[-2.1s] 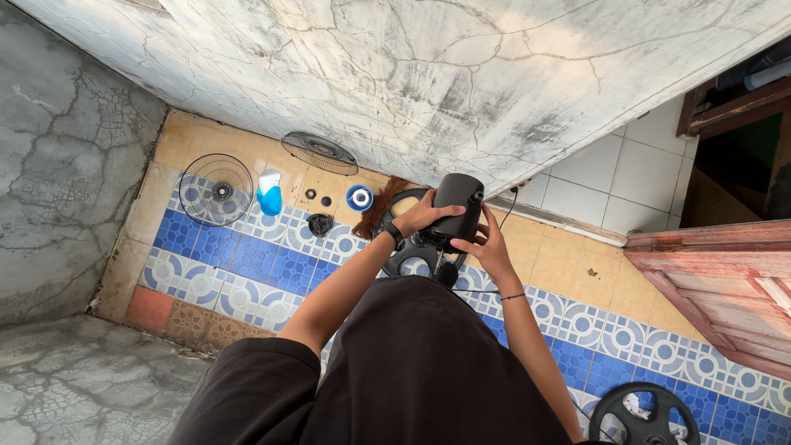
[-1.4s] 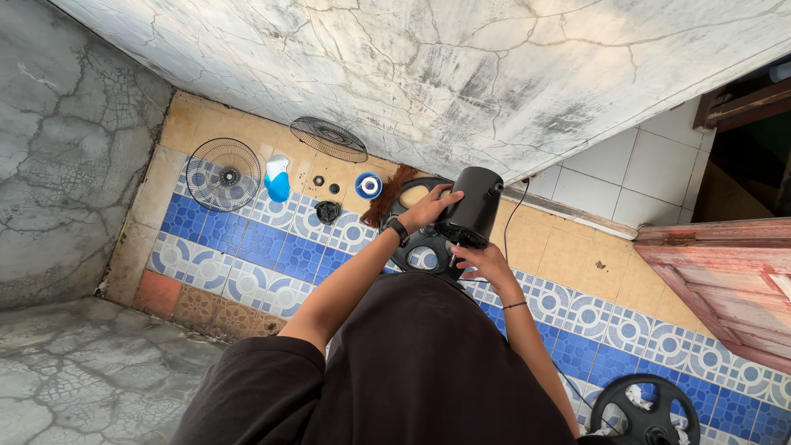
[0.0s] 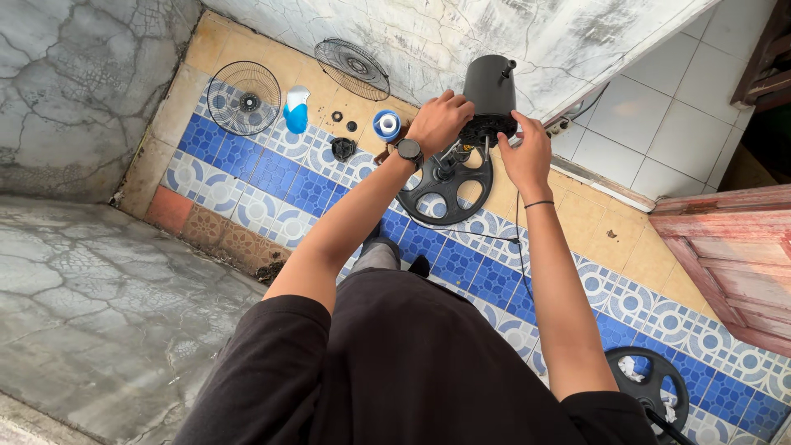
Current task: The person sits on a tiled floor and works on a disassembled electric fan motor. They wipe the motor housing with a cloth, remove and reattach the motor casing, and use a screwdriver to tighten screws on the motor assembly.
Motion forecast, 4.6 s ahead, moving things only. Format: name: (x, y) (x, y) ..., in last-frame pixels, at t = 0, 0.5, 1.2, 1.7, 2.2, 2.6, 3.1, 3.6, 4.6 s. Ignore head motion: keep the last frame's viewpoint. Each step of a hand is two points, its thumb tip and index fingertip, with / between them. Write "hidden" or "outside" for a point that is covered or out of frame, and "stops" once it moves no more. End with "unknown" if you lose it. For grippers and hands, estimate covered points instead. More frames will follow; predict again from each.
black round motor cover: (342, 148) (342, 148) (342, 148) (342, 148) (342, 148) (332, 152) (337, 152) (345, 156) (344, 125)
black-handled screwdriver: hidden hidden (352, 153) (378, 175) (398, 183) hidden hidden hidden (410, 123)
left hand: (468, 118)/(466, 114) (380, 119)/(407, 80) (259, 130)/(275, 102) (301, 157)/(314, 139) (323, 175)/(333, 160) (336, 185)/(346, 168) (340, 178)/(349, 167) (342, 186)/(356, 175) (343, 140)/(344, 136)
right hand: (499, 135)/(513, 113) (427, 130)/(425, 122) (347, 158)/(353, 142) (376, 180)/(382, 171) (394, 188)/(399, 181) (398, 181)/(403, 180) (394, 177)/(399, 176) (397, 175)/(400, 174) (406, 128)/(406, 127)

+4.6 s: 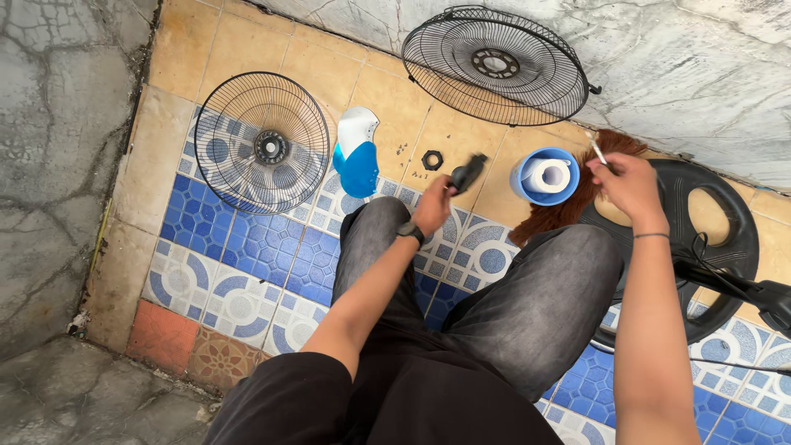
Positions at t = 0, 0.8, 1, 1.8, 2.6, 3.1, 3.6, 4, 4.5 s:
black round motor cover: (467, 174) (372, 149) stops
black-handled screwdriver: (602, 157) (459, 189) (455, 183) (488, 194) (498, 199) (482, 195) (461, 190) (417, 196) (439, 174)
small black round cap: hidden (452, 162) (449, 163) (467, 181) stops
left hand: (450, 191)/(450, 182) (372, 172)/(361, 165) (368, 175)/(351, 160) (424, 202)/(428, 193) (436, 206)/(431, 191) (437, 184)/(439, 178) (412, 176)/(413, 170) (399, 184)/(404, 179) (405, 172)/(411, 186)
right hand: (594, 168)/(590, 165) (458, 195)/(467, 174) (455, 190)/(464, 168) (471, 190)/(476, 195) (481, 202)/(487, 199) (467, 199)/(461, 197) (452, 195)/(445, 194) (415, 202)/(420, 199) (420, 178)/(420, 179)

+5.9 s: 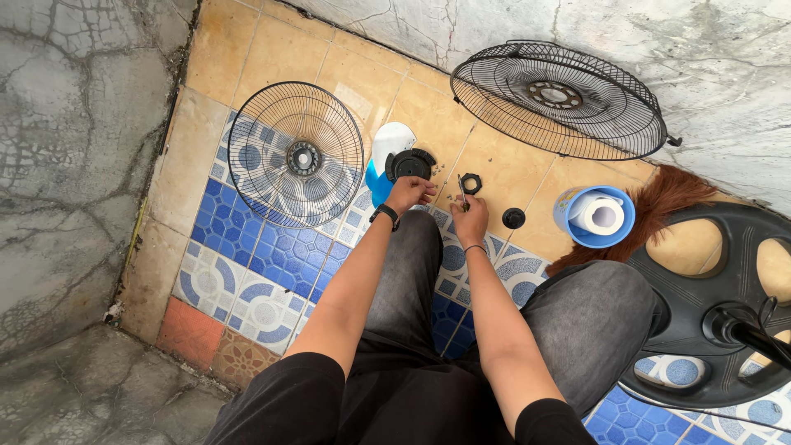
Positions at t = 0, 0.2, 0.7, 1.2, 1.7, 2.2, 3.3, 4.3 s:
black round motor cover: (410, 168) (410, 168) (411, 173) (407, 175) (424, 181) (420, 158) hidden hidden
black-handled screwdriver: (463, 197) (456, 192) (460, 191) (469, 190) (489, 194) (556, 200) hidden hidden
left hand: (422, 185)/(431, 186) (415, 189)/(427, 186) (404, 187)/(403, 198) (399, 180)/(374, 174) (418, 181)/(401, 179) (422, 155)/(413, 164) unknown
right hand: (452, 204)/(458, 197) (447, 200)/(453, 194) (449, 198)/(454, 199) (457, 197)/(455, 198) (482, 202)/(477, 199) (550, 177)/(549, 173) outside unknown

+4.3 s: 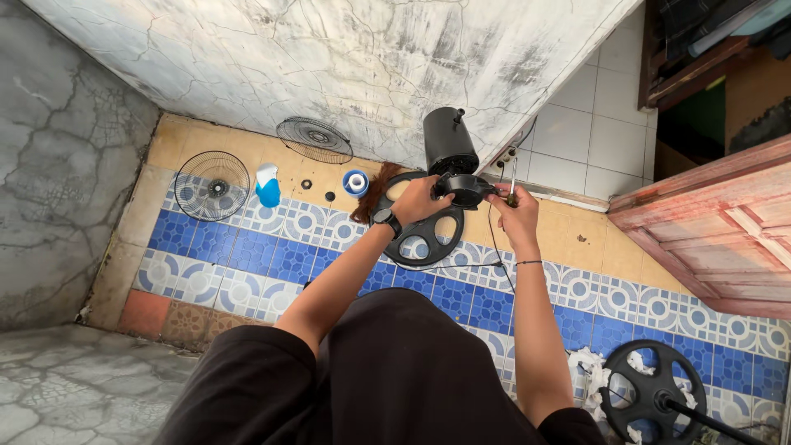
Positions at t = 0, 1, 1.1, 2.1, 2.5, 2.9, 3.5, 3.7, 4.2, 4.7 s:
black round motor cover: (463, 189) (466, 184) (467, 182) (464, 193) (465, 199) (466, 196) (466, 214) (440, 211) (334, 232) (281, 223)
black-handled screwdriver: (512, 190) (508, 186) (508, 186) (505, 190) (507, 196) (505, 198) (484, 215) (479, 230) (417, 242) (329, 216)
left hand: (451, 200)/(437, 193) (458, 199)/(445, 184) (459, 200)/(445, 188) (460, 210)/(446, 186) (461, 211)/(449, 193) (467, 212)/(455, 190) (461, 225)/(452, 211) (440, 229)/(429, 216) (338, 238)/(324, 240) (283, 229)/(275, 221)
right hand: (489, 197)/(495, 187) (491, 187)/(493, 183) (492, 188)/(493, 184) (490, 194)/(491, 190) (492, 200)/(492, 196) (492, 203)/(492, 200) (474, 223)/(472, 220) (472, 232)/(467, 230) (411, 249)/(408, 248) (322, 224)/(322, 224)

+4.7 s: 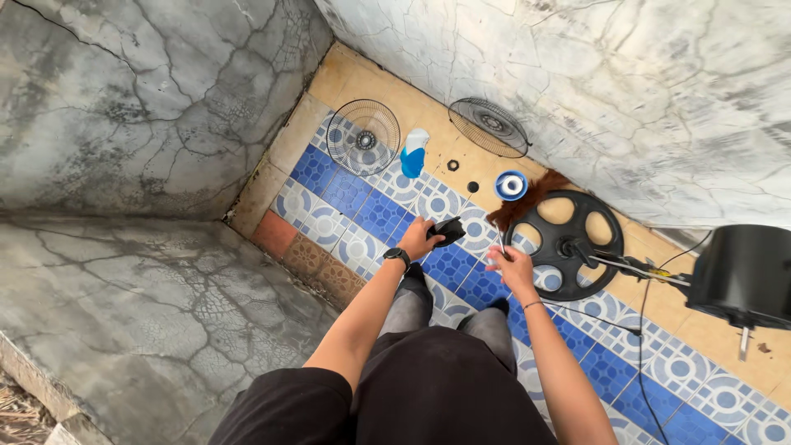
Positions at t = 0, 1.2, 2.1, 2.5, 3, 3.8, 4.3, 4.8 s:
black fan motor housing: (744, 274) (744, 274) (744, 274) (744, 274) (744, 274) (699, 252) (684, 232) (681, 231)
black round motor cover: (447, 231) (431, 209) (472, 238) stops
black-handled screwdriver: (503, 245) (470, 214) (621, 311) (713, 405) (728, 346) (716, 301) (710, 281) (706, 282)
small metal screw: hidden hidden (594, 292) (687, 390) hidden hidden hidden hidden
left hand: (444, 235)/(435, 222) (430, 204)/(424, 200) (581, 280)/(590, 289) (688, 391)/(686, 391) (656, 262)/(677, 268) (670, 252)/(667, 235) (703, 258)/(647, 229) (700, 247)/(646, 227)
right hand: (493, 251)/(490, 249) (464, 216)/(463, 216) (608, 312)/(607, 296) (694, 398)/(685, 387) (714, 337)/(709, 325) (684, 291)/(691, 298) (677, 270)/(687, 287) (679, 263)/(681, 281)

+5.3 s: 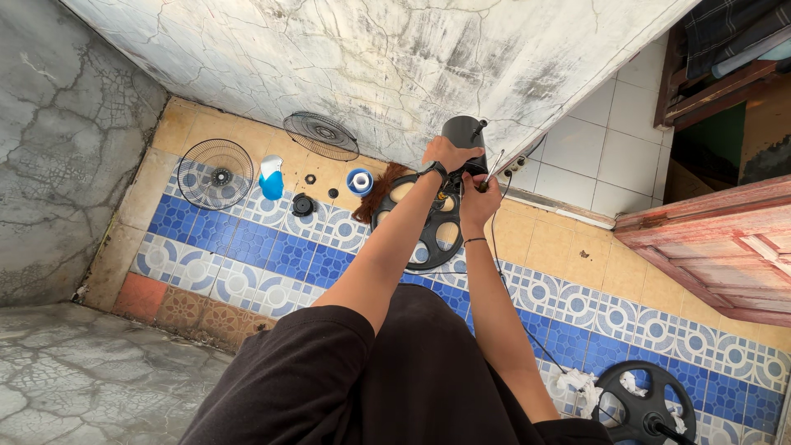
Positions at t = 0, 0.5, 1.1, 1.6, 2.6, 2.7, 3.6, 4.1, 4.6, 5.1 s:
black fan motor housing: (463, 145) (464, 150) (465, 152) (461, 155) (464, 155) (464, 155) (464, 152) (460, 155) (468, 150) (499, 151)
black-handled screwdriver: (489, 177) (481, 197) (469, 217) (468, 217) (468, 217) (468, 217) (469, 214) (460, 208) (468, 205) (495, 197)
left hand: (482, 154)/(452, 159) (482, 154)/(453, 161) (482, 158)/(451, 161) (479, 157)/(447, 157) (484, 158)/(443, 151) (484, 157)/(446, 153) (482, 154)/(454, 158) (478, 154)/(457, 157) (488, 146)/(452, 148) (505, 145)/(468, 173)
right hand: (466, 172)/(472, 183) (471, 203)/(483, 188) (463, 220)/(469, 209) (462, 219)/(469, 209) (463, 219)/(470, 208) (462, 219)/(470, 208) (465, 211)/(469, 204) (465, 210)/(461, 205) (474, 211)/(468, 205) (497, 203)/(489, 197)

